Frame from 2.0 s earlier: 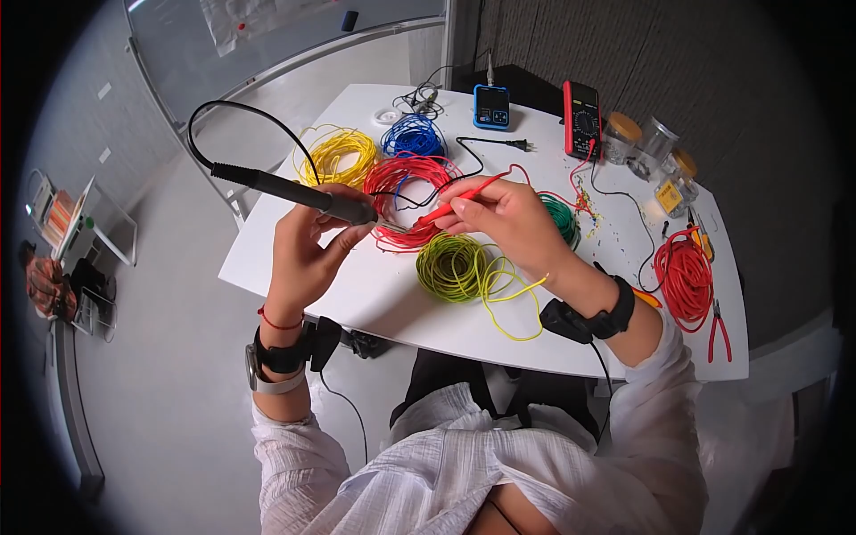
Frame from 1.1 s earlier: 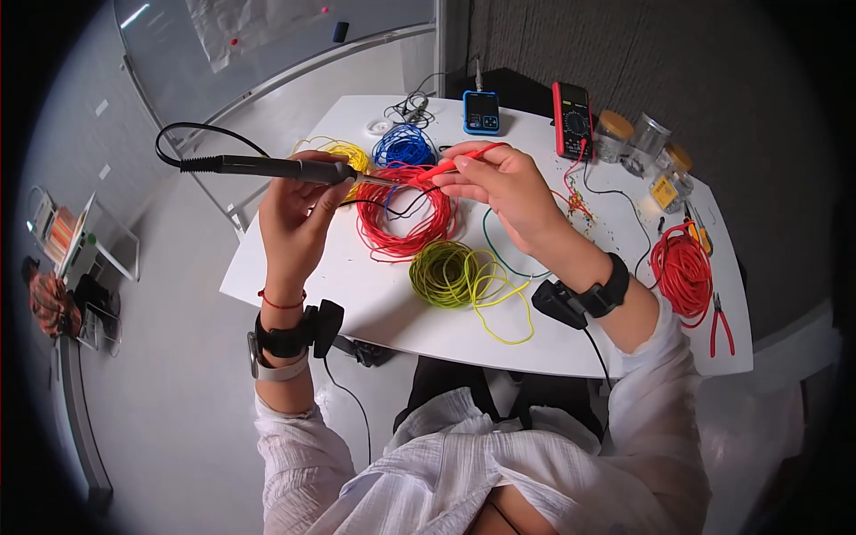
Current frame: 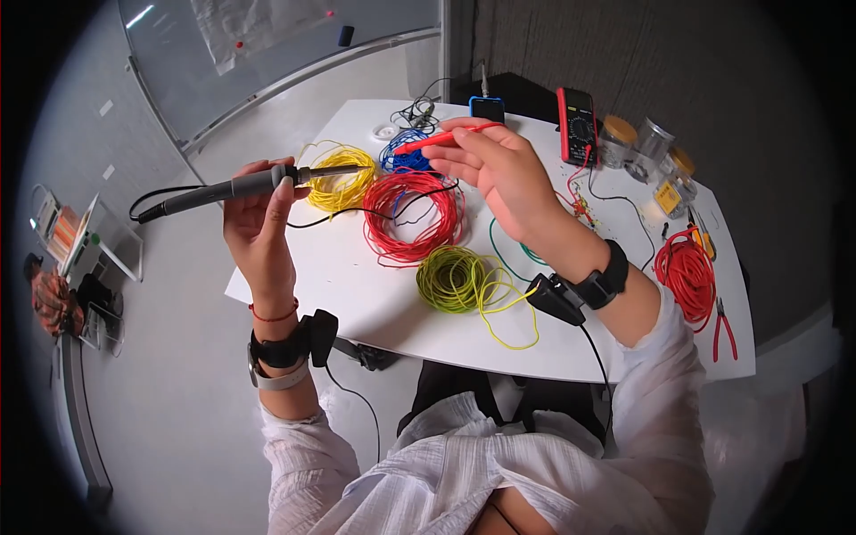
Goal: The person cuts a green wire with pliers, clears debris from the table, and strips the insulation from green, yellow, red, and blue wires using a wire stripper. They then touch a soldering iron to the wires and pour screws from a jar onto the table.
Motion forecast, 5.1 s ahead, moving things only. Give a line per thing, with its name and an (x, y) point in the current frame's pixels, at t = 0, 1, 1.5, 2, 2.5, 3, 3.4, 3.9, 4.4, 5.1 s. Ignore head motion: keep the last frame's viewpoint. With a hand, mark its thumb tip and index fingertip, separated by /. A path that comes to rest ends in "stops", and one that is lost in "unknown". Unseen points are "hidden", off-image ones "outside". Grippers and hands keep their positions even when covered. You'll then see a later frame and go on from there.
grey soldering iron with black cord: (249, 185) (260, 183) (262, 179) (262, 177) (263, 187) (264, 187) (261, 185) (260, 182) (246, 193) (287, 288)
red multimeter test probe: (439, 139) (421, 152) (423, 149) (425, 147) (429, 151) (427, 153) (426, 152) (428, 151) (431, 147) (566, 175)
left hand: (283, 184)/(272, 161) (302, 184)/(286, 160) (300, 180)/(284, 157) (300, 178)/(284, 155) (303, 187)/(287, 165) (308, 186)/(291, 166) (306, 184)/(288, 163) (303, 181)/(287, 163) (295, 194)/(272, 172) (294, 302)/(306, 279)
right hand: (462, 129)/(443, 129) (446, 137)/(428, 141) unknown

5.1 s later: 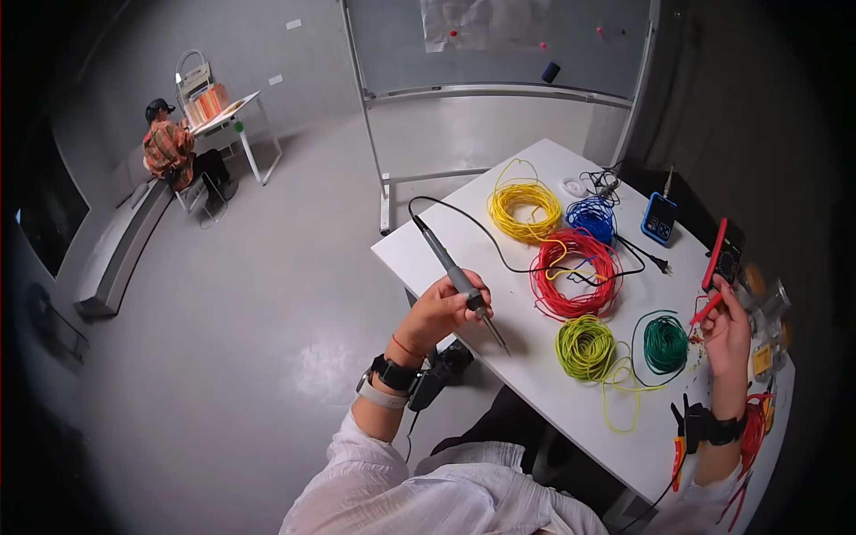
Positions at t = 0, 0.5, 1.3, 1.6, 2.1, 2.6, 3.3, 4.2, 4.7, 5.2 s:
grey soldering iron with black cord: (460, 282) (458, 280) (515, 223) (512, 221) (526, 233) (540, 238) stops
red multimeter test probe: (710, 305) (696, 313) (664, 271) (696, 264) (663, 270) stops
left hand: (463, 298)/(479, 284) (452, 283)/(473, 277) (529, 233)/(538, 211) (530, 231)/(532, 207) (551, 244)/(549, 220) (562, 250)/(560, 226) stops
right hand: (728, 285)/(717, 278) (721, 301)/(713, 293) (691, 283)/(683, 276) (715, 276)/(709, 272) (684, 281)/(678, 273) (680, 274)/(671, 269) stops

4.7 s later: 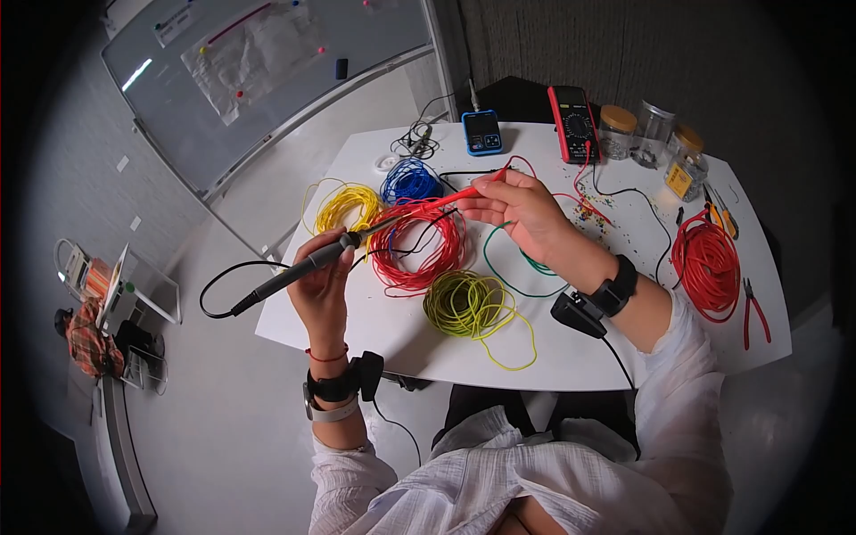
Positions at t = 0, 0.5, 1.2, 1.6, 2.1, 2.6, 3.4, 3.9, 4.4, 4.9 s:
grey soldering iron with black cord: (321, 257) (321, 258) (325, 259) (330, 268) (337, 273) (343, 276) (353, 282) (343, 283) stops
left hand: (348, 252)/(335, 232) (348, 252)/(334, 234) (354, 256)/(337, 235) (360, 260)/(341, 240) (363, 264)/(346, 246) unknown

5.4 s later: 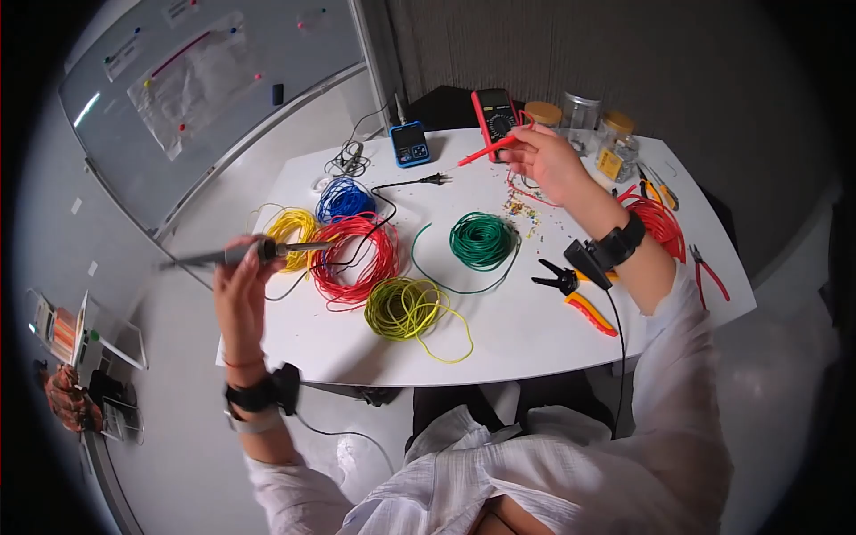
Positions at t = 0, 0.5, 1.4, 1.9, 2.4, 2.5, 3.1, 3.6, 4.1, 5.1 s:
grey soldering iron with black cord: (243, 254) (403, 74) (440, 167) (450, 188) (447, 192) (447, 189) (447, 173) (445, 177) (445, 177) (462, 183)
red multimeter test probe: (492, 147) (505, 140) (470, 174) (453, 209) (453, 209) (453, 209) (447, 189) (434, 220) stops
left hand: (249, 254)/(254, 235) (407, 107)/(405, 101) (436, 184)/(435, 180) outside (308, 358)/(310, 346) (316, 349)/(315, 339) (320, 334)/(317, 321) (320, 337)/(318, 324) (319, 334)/(318, 324) (335, 257)/(332, 238)
right hand: (517, 129)/(514, 134) (501, 112)/(503, 115) (467, 153)/(473, 159) (477, 124)/(480, 123) (466, 203)/(448, 194) (459, 202)/(441, 194) (460, 179)/(439, 172) (485, 172)/(465, 160) (472, 187)/(462, 184) (445, 146)/(445, 145)

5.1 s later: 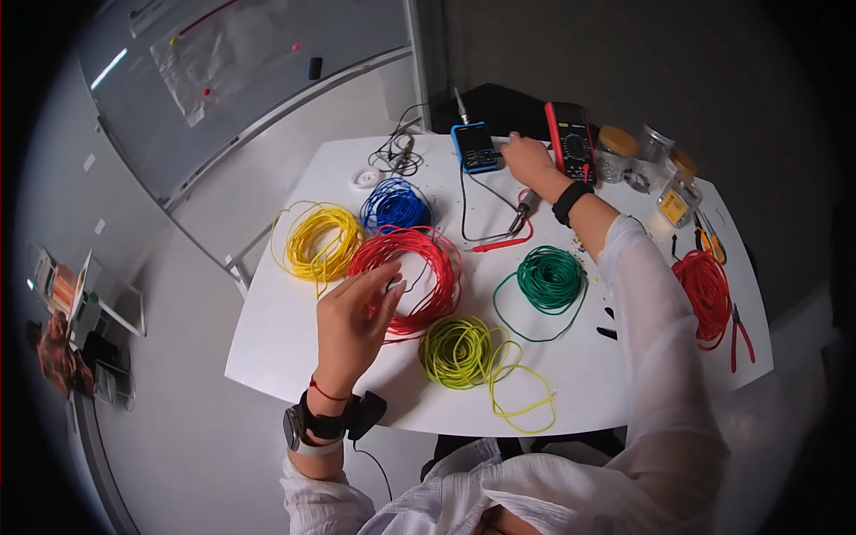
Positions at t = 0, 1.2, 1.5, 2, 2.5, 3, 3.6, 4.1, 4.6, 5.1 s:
clear open jar with yellow label: (678, 203) (678, 203) (678, 203) (678, 203) (678, 201) (700, 186) (658, 380) (603, 385) (607, 400) (617, 377)
bunch of silver screws: hidden (697, 222) (697, 222) (697, 222) (682, 217) (705, 202) (648, 382) (597, 386) (607, 396) (625, 375)
left hand: (398, 292)/(397, 268) (350, 362)/(349, 378) (350, 363)/(346, 376) (332, 369)/(331, 363) (520, 452)/(542, 437) (498, 411)/(504, 387) (596, 428)/(601, 383) (562, 390)/(573, 347) (574, 402)/(596, 362) (569, 376)/(574, 350)
right hand: (515, 159)/(514, 158) (691, 376)/(693, 376) (686, 376)/(690, 376) (722, 226)/(723, 213) (673, 208)/(683, 205) (698, 195)/(710, 201) (665, 420)/(685, 399) (601, 425)/(639, 359) (597, 435)/(644, 350) (629, 408)/(649, 340)

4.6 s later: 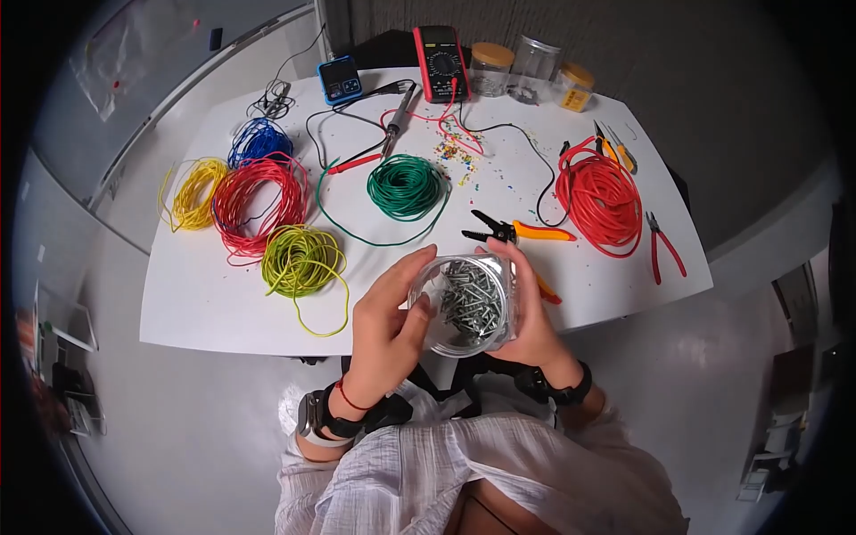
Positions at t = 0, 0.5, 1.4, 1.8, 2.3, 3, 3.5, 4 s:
clear open jar with yellow label: (464, 302) (479, 278) (459, 263) (462, 257) (464, 253) (495, 247) (516, 243) (551, 234)
bunch of silver screws: (469, 300) (494, 277) (471, 251) (473, 250) (444, 255) (462, 293) (452, 263) (459, 254)
left hand: (418, 304)/(431, 254) (416, 278)/(427, 253) (408, 247)/(435, 237) (400, 245)/(434, 231) (411, 252)/(442, 237) (452, 272)/(436, 244) (472, 343)/(477, 303) (466, 321)/(481, 305)
right hand: (468, 347)/(506, 243) (491, 310)/(517, 234) (464, 281)/(487, 211) (462, 272)/(490, 202) (456, 270)/(477, 189) unknown

